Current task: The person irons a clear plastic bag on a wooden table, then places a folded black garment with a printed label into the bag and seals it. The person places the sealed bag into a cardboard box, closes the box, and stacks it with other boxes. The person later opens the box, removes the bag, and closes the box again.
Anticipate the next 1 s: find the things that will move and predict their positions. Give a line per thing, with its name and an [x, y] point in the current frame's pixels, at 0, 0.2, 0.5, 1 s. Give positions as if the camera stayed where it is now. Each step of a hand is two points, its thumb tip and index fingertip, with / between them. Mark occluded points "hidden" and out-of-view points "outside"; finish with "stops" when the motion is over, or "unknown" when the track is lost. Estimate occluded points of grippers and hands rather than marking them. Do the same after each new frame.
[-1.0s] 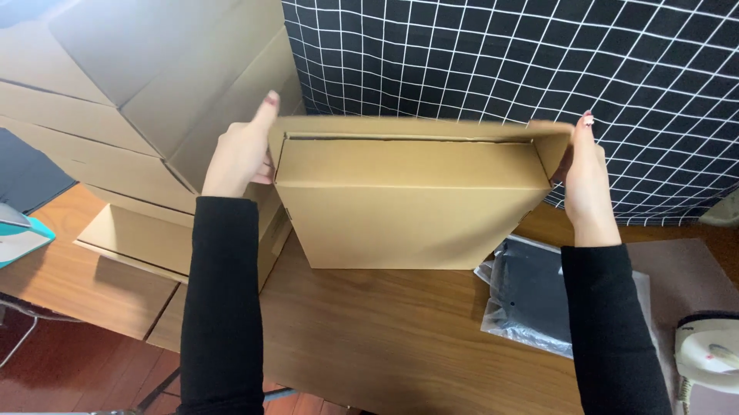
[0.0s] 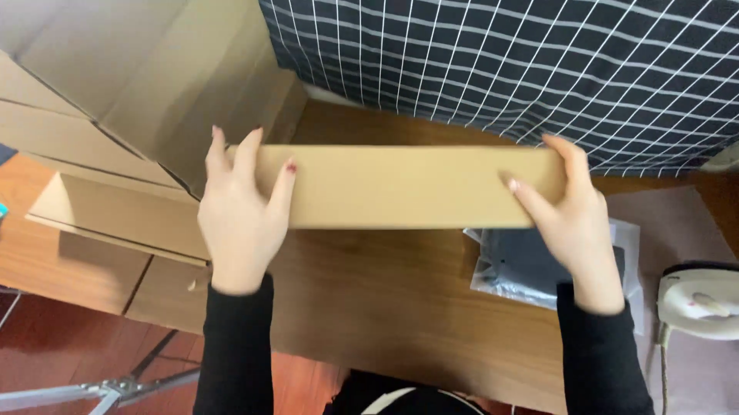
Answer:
brown cardboard mailer box: [398, 188] [386, 219] [369, 191] [361, 149]
left hand: [290, 164]/[257, 132] [279, 226]/[242, 192] [307, 244]/[289, 225] [336, 192]/[324, 169]
right hand: [509, 183]/[545, 132] [473, 262]/[557, 194] [421, 282]/[460, 229] [400, 233]/[437, 190]

